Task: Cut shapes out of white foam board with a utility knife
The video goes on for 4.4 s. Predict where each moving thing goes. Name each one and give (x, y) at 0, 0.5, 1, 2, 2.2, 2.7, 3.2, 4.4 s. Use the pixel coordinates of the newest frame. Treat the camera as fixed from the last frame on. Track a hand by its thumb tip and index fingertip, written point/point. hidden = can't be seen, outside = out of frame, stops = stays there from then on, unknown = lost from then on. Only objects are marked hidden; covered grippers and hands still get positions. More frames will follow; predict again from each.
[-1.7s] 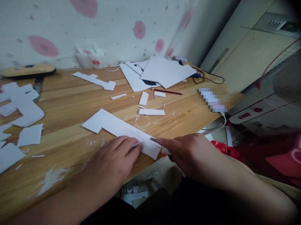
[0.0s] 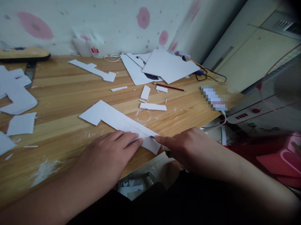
long notched white foam board piece with pencil lines: (120, 123) (122, 123) (124, 125) (115, 109) (113, 113) (116, 109) (119, 111) (135, 128)
utility knife with white wrapped handle: (162, 144) (172, 151) (165, 126) (138, 119) (137, 121) (138, 117) (142, 108) (141, 120)
left hand: (124, 152)/(142, 143) (127, 150)/(142, 144) (130, 143)/(121, 143) (117, 131)/(123, 124) (116, 131)/(125, 122) (116, 130)/(123, 122) (121, 138)/(125, 132) (113, 133)/(127, 126)
right hand: (174, 151)/(158, 143) (186, 156)/(168, 149) (170, 129)/(164, 127) (133, 128)/(141, 121) (134, 129)/(141, 122) (134, 125)/(140, 123) (140, 115)/(146, 114) (145, 121)/(135, 118)

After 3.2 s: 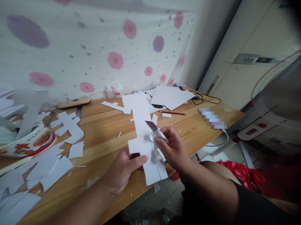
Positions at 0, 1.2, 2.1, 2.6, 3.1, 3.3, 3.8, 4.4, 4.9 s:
long notched white foam board piece with pencil lines: (145, 136) (151, 148) stops
utility knife with white wrapped handle: (158, 134) (156, 142) (153, 142) (153, 142) (154, 143) (155, 144) (157, 145) (160, 148) (167, 151)
left hand: (148, 153)/(148, 150) (136, 153)/(145, 147) (136, 157)/(146, 148) (135, 156)/(145, 147) (134, 157)/(145, 148) (134, 157)/(145, 147) (143, 155)/(145, 148) stops
right hand: (157, 138)/(160, 137) (159, 142)/(151, 140) (158, 144)/(147, 140) (158, 143)/(148, 140) (159, 146)/(151, 145) (160, 146)/(152, 145) (163, 147)/(154, 146) (168, 151)/(158, 149) (174, 155)/(166, 154)

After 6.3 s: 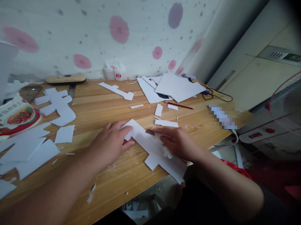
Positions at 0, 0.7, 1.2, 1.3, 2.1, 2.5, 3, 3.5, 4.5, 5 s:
long notched white foam board piece with pencil lines: (152, 146) (159, 156) (159, 157) (159, 157) (158, 157) (159, 158) (158, 158) (159, 158) (160, 161) (119, 167)
utility knife with white wrapped handle: (159, 137) (153, 136) (153, 138) (153, 138) (154, 141) (154, 143) (156, 144) (158, 145) (178, 159) (153, 153)
left hand: (132, 140)/(132, 129) (134, 145)/(139, 137) (135, 146)/(139, 136) (136, 145)/(139, 136) (136, 144)/(139, 136) (135, 145)/(139, 135) (135, 145)/(139, 135) (134, 146)/(139, 135) (133, 145)/(139, 136) (129, 133)/(133, 126)
right hand: (163, 138)/(150, 131) (158, 136)/(147, 133) (157, 138)/(147, 135) (157, 138)/(147, 135) (159, 142)/(152, 142) (160, 144)/(154, 143) (164, 145)/(154, 143) (168, 146)/(154, 144) (181, 155)/(169, 155) (154, 157)/(146, 148)

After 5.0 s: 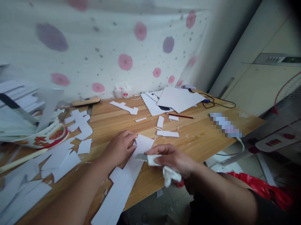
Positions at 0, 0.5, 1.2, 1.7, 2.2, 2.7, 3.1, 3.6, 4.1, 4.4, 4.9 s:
long notched white foam board piece with pencil lines: (127, 175) (132, 159) (125, 161) stops
utility knife with white wrapped handle: (153, 160) (165, 146) (148, 161) (148, 161) (150, 163) (153, 166) (155, 168) (154, 172) (157, 174) (158, 176) (167, 169)
left hand: (135, 144)/(138, 138) (125, 171)/(141, 158) (134, 168)/(139, 160) (135, 167)/(140, 160) (134, 166)/(140, 160) (134, 167)/(143, 159) (133, 166)/(143, 159) (134, 165)/(143, 157) (134, 166)/(143, 156) (134, 166)/(143, 156) (138, 170)/(146, 158)
right hand: (153, 163)/(147, 156) (167, 148)/(157, 141) (155, 163)/(144, 161) (155, 162)/(144, 161) (158, 165)/(148, 165) (163, 172)/(154, 171) (165, 175)/(155, 170) (167, 181)/(151, 167) (169, 186)/(154, 170) (172, 189)/(154, 172) (177, 171)/(162, 163)

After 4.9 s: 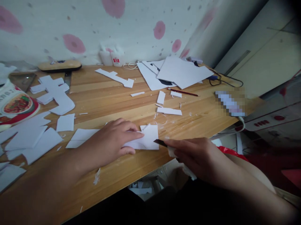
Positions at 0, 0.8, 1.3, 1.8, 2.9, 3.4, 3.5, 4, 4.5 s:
long notched white foam board piece with pencil lines: (119, 139) (127, 133) (127, 132) (127, 133) (128, 133) (128, 132) (128, 133) (126, 133) (111, 133)
utility knife with white wrapped handle: (171, 149) (154, 153) (152, 156) (154, 157) (161, 158) (169, 159) (171, 159) (184, 143) (165, 147)
left hand: (134, 149)/(143, 137) (129, 140)/(146, 144) (129, 140)/(146, 144) (130, 141)/(146, 144) (133, 140)/(145, 144) (132, 140)/(145, 144) (132, 140)/(145, 145) (133, 145)/(143, 135) (147, 147)/(149, 137)
right hand: (181, 151)/(165, 142) (165, 155)/(148, 151) (164, 161)/(152, 157) (166, 161)/(157, 161) (174, 161)/(164, 160) (178, 165)/(164, 160) (180, 165)/(165, 160) (190, 145)/(174, 138) (173, 149)/(157, 142)

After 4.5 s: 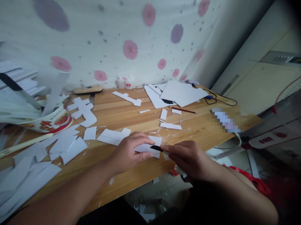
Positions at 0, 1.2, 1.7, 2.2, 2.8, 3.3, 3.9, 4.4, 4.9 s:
long notched white foam board piece with pencil lines: (128, 141) (136, 141) (188, 196) (171, 175) (150, 161) (153, 162) (154, 165) hidden hidden
utility knife with white wrapped handle: (166, 153) (181, 130) (203, 130) (190, 130) (155, 133) (157, 136) (157, 133) (153, 127) (154, 122)
left hand: (153, 153)/(154, 146) (141, 140)/(138, 130) (185, 167)/(180, 150) (168, 138)/(166, 135) (143, 128)/(145, 130) (153, 142)/(154, 144) (157, 146)/(156, 148) unknown
right hand: (172, 155)/(160, 149) (175, 135)/(174, 129) (205, 145)/(190, 131) (193, 134)/(186, 139) (156, 132)/(151, 129) (155, 133)/(152, 133) (155, 129)/(151, 129) (153, 126)/(151, 126) (157, 124)/(154, 125)

